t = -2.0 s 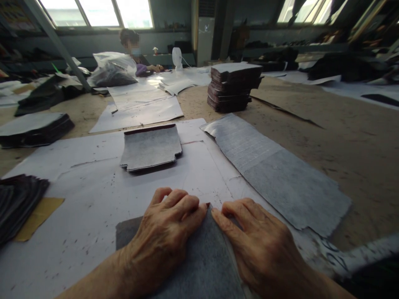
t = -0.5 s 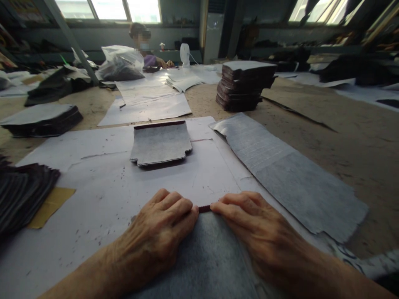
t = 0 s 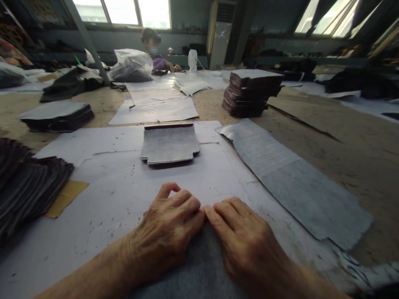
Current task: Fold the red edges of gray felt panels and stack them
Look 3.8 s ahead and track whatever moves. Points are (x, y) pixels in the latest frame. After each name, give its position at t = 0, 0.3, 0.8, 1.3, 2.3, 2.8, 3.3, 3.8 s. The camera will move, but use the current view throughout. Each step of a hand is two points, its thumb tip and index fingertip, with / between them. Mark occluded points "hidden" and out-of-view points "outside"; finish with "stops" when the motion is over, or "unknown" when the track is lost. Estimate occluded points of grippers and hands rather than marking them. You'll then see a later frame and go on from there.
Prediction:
gray felt panel with red edge: (203, 262) (192, 263) (183, 259) (173, 259) (169, 263) (170, 259) stops
left hand: (195, 218)/(206, 218) (167, 215)/(188, 212) (172, 223)/(185, 218) (147, 217)/(166, 217) (130, 222)/(150, 219) (137, 225)/(153, 219) (124, 255)/(145, 235) (122, 257)/(141, 239)
right hand: (224, 220)/(206, 218) (226, 221)/(205, 209) (207, 224)/(193, 214) (198, 222)/(181, 214) (174, 222)/(161, 216) (166, 223)/(156, 222) (167, 219)/(146, 213) (167, 221)/(140, 218)

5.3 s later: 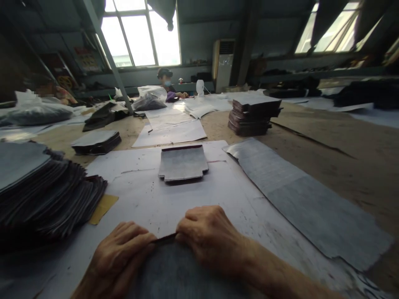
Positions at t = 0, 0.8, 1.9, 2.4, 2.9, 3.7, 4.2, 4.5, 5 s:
gray felt panel with red edge: (178, 272) (177, 226) (186, 165) (185, 162) (188, 163) (194, 165) stops
long gray felt sheet: (299, 195) (299, 195) (299, 195) (299, 195) (299, 195) (299, 195) (318, 184) (314, 183) (321, 187)
left hand: (149, 246)/(159, 246) (145, 217)/(142, 229) (158, 144)/(160, 143) (187, 167)/(186, 162) unknown
right hand: (183, 233)/(186, 240) (206, 203)/(213, 211) (195, 143)/(198, 144) (210, 139)/(212, 140) (332, 208)/(297, 193) (301, 232)/(299, 222) (314, 221)/(315, 228) (317, 222)/(312, 225) (350, 254)/(319, 232)

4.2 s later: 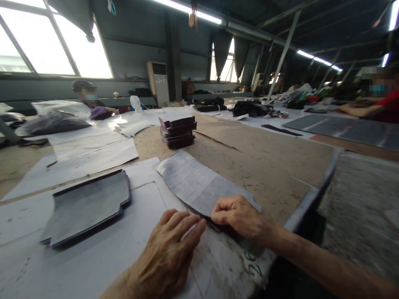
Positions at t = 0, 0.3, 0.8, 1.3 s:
left hand: (192, 241)/(209, 225) (195, 241)/(209, 228) (204, 248)/(217, 236) (204, 251)/(217, 240)
right hand: (216, 217)/(217, 224) (218, 217)/(216, 222) (236, 237)/(218, 227) (225, 233)/(224, 240)

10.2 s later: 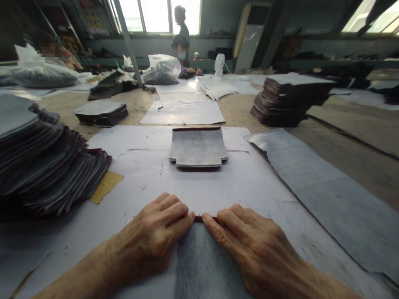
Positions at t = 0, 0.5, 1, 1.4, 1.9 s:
gray felt panel with red edge: (215, 266) (213, 252) (211, 241) (218, 258) (218, 265)
left hand: (184, 225)/(200, 223) (196, 209)/(183, 218) (189, 219)/(201, 216) (175, 215)/(194, 215) (181, 229)/(189, 233)

